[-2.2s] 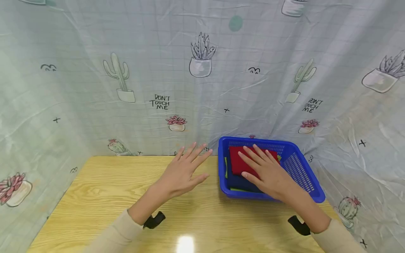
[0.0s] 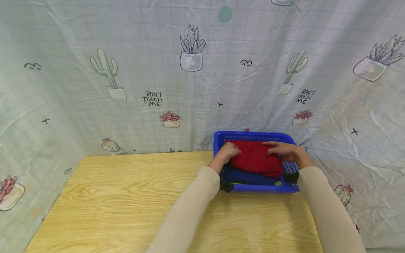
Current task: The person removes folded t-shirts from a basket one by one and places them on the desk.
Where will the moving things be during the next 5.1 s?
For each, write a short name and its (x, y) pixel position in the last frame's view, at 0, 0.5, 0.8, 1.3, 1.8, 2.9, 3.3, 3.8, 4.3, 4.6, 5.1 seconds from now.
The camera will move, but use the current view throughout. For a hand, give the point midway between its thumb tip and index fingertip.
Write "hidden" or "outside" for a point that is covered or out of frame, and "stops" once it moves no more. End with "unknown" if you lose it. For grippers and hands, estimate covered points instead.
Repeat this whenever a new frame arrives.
folded red t-shirt: (254, 158) (253, 156) (253, 155) (255, 148) (255, 140) (218, 139) (198, 141) (173, 150) (152, 153) (139, 155) (128, 163)
left hand: (240, 152) (243, 152) (242, 149) (243, 143) (241, 134) (199, 134) (179, 138) (155, 146) (134, 151) (122, 155) (112, 163)
right hand: (263, 149) (261, 150) (263, 152) (265, 146) (268, 136) (232, 137) (215, 138) (191, 146) (169, 149) (156, 151) (143, 159)

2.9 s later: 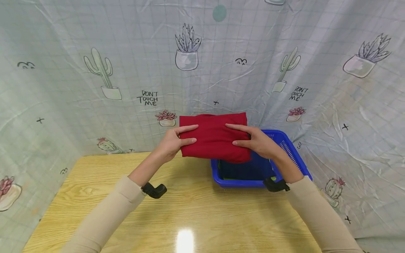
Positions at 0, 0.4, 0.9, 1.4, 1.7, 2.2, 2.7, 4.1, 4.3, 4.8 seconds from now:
folded red t-shirt: (215, 137) (195, 139) (171, 148) (150, 152) (137, 155) (126, 163) (123, 173) (126, 173) stops
left hand: (196, 132) (176, 136) (152, 146) (131, 150) (119, 154) (108, 163) (106, 172) (107, 162) (122, 156) (170, 142)
right hand: (228, 135) (211, 136) (188, 144) (166, 148) (153, 150) (140, 159) (137, 168) (148, 155) (159, 146) (205, 134)

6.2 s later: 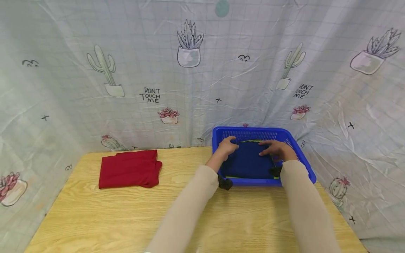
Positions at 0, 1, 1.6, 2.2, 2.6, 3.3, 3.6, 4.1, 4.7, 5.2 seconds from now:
folded navy blue t-shirt: (247, 160) (249, 159) (250, 159) (253, 152) (248, 142) (232, 139) (228, 139) (220, 143) (208, 147) (198, 150)
left hand: (235, 141) (238, 152) (242, 152) (239, 145) (232, 137) (214, 134) (209, 135) (200, 137) (188, 140) (177, 144)
right hand: (259, 149) (258, 150) (259, 153) (261, 142) (259, 134) (243, 130) (239, 130) (232, 133) (222, 135) (213, 139)

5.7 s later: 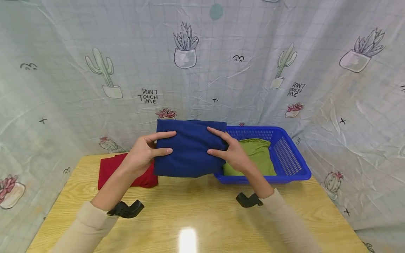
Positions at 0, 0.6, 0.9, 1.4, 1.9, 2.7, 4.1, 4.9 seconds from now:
folded navy blue t-shirt: (190, 148) (179, 153) (166, 151) (153, 159) (144, 170) (125, 198) (108, 203) (108, 203)
left hand: (174, 141) (170, 139) (148, 140) (127, 154) (120, 165) (101, 193) (88, 199) (89, 198)
right hand: (207, 140) (196, 144) (186, 141) (173, 150) (161, 160) (140, 188) (125, 190) (124, 190)

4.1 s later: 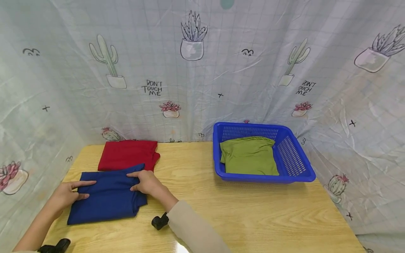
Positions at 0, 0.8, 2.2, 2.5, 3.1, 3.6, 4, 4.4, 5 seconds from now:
left hand: (90, 190) (90, 188) (161, 146) (183, 141) (221, 125) (236, 130) (239, 140) (239, 142) (240, 146)
right hand: (126, 182) (125, 183) (207, 145) (226, 135) (254, 118) (262, 123) (265, 140) (264, 147) (260, 150)

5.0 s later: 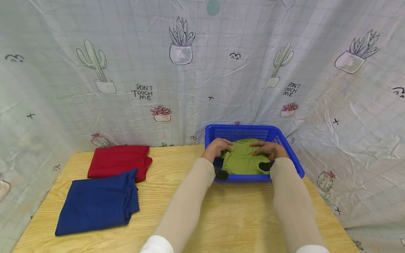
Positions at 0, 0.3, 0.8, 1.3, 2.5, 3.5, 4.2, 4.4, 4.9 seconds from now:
folded green t-shirt: (245, 157) (245, 157) (247, 154) (251, 150) (234, 142) (196, 154) (178, 161) (174, 162) (166, 168)
left hand: (232, 147) (229, 147) (232, 147) (234, 146) (212, 138) (175, 152) (157, 160) (154, 161) (145, 166)
right hand: (251, 150) (252, 149) (252, 147) (256, 140) (246, 131) (211, 142) (193, 147) (190, 149) (180, 154)

